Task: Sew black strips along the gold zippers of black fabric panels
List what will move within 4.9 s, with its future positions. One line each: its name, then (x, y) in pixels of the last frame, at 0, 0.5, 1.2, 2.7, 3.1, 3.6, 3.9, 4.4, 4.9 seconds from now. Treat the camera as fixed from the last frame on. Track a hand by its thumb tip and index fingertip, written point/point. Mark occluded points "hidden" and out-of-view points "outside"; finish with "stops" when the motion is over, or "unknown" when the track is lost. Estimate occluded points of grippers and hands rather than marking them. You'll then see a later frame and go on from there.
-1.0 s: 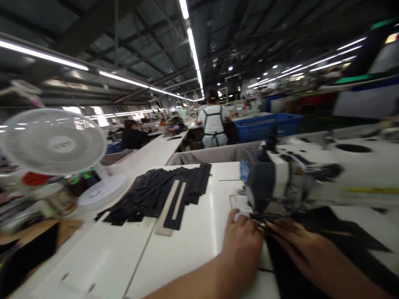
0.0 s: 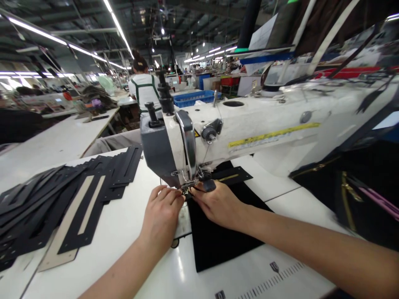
black fabric panel with gold zipper: (222, 213) (222, 212) (221, 213) (198, 256) (229, 250) (231, 244) (238, 240) (224, 250) (231, 244)
left hand: (181, 200)/(187, 202) (179, 201)/(186, 202) (181, 202)/(184, 203) (163, 240)/(174, 226) (202, 232)/(203, 217) (199, 209)/(204, 203) (186, 218)/(196, 216) (174, 269)/(198, 255) (183, 241)/(194, 230)
right hand: (196, 197)/(190, 195) (195, 197)/(190, 196) (197, 197)/(194, 190) outside/(206, 272) (231, 204)/(237, 207) (219, 219)/(228, 206) outside/(164, 289) (231, 178)/(223, 175) (221, 176)/(234, 179)

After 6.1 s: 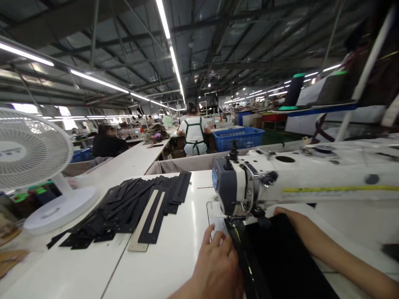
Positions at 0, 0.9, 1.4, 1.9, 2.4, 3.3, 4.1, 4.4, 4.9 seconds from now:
black fabric panel with gold zipper: (277, 262) (293, 294) (269, 245) (282, 278) outside (291, 296) (292, 290) (291, 290) (282, 278)
left hand: (243, 269)/(241, 256) (238, 265)/(249, 252) unknown
right hand: (279, 224)/(279, 226) (271, 223)/(280, 223) (270, 213)/(269, 212) (251, 239)/(241, 235) (253, 243)/(242, 235) (254, 240)/(241, 229) (253, 237)/(242, 230) (250, 248)/(243, 240) (260, 269)/(248, 243)

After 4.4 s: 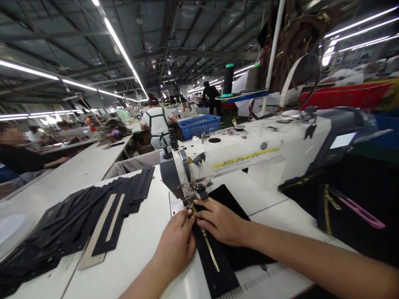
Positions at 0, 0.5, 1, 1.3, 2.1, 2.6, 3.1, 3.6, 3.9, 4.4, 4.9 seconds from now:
black fabric panel with gold zipper: (226, 241) (221, 236) (218, 230) (220, 229) hidden hidden (222, 226) (217, 229) (215, 224) (211, 211) (208, 209)
left hand: (188, 234)/(197, 219) (187, 239)/(198, 227) (189, 233)/(198, 222) (193, 254)/(205, 241) unknown
right hand: (198, 223)/(193, 218) (205, 236)/(198, 219) (202, 229)/(196, 213) (211, 276)/(205, 255) unknown

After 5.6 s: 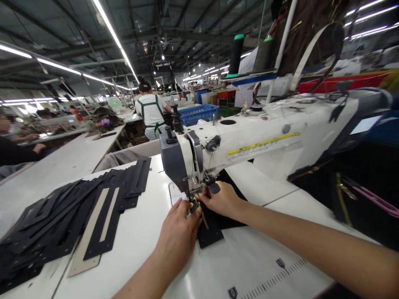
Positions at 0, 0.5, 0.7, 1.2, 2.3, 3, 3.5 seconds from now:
black fabric panel with gold zipper: (215, 206) (222, 205) (221, 204) (219, 198) (213, 196) (211, 191) (210, 189)
left hand: (198, 215)/(204, 211) (193, 220)/(201, 213) (192, 229)/(200, 220) (196, 221)/(203, 214) (195, 219)/(200, 214) (191, 206)/(196, 206) (190, 205)/(195, 207)
right hand: (200, 193)/(204, 197) (207, 244)/(198, 220) (212, 249)/(199, 228) (210, 237)/(197, 221) (209, 216)/(199, 204) (205, 204)/(199, 200) (205, 202)/(199, 199)

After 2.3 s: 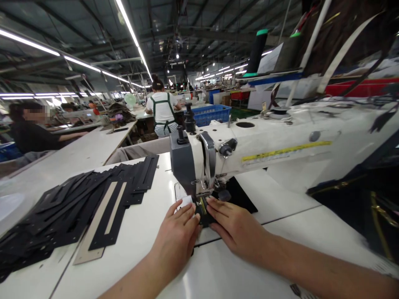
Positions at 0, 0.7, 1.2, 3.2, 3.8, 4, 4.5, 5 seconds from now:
black fabric panel with gold zipper: (221, 202) (219, 196) (218, 194) (242, 223) (248, 228) (237, 225) (243, 225) (239, 224)
left hand: (200, 224)/(205, 219) (197, 209)/(202, 210) (196, 208)/(201, 211) (257, 287)/(266, 260) (209, 229)/(215, 224) (196, 219)/(203, 213) (198, 218)/(205, 213) (198, 215)/(204, 213)
right hand: (215, 222)/(205, 208) (211, 209)/(205, 203) (212, 207)/(206, 203) unknown

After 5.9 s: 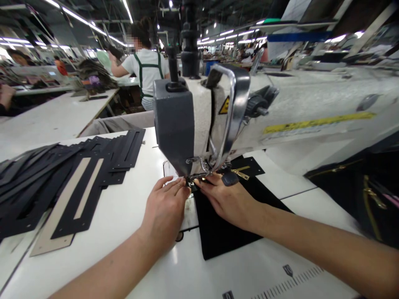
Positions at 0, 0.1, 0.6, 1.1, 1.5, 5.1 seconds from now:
black fabric panel with gold zipper: (229, 206) (228, 203) (233, 206) (252, 218) (282, 287) hidden
pink thread snips: outside outside outside outside outside (398, 126)
left hand: (186, 191)/(192, 192) (186, 189)/(191, 191) (186, 191)/(193, 191) (180, 210)/(182, 199) (224, 258)/(211, 235) unknown
right hand: (206, 188)/(195, 186) (206, 188)/(196, 187) (205, 189)/(195, 189) (218, 211)/(215, 185) (241, 289)/(227, 239) outside

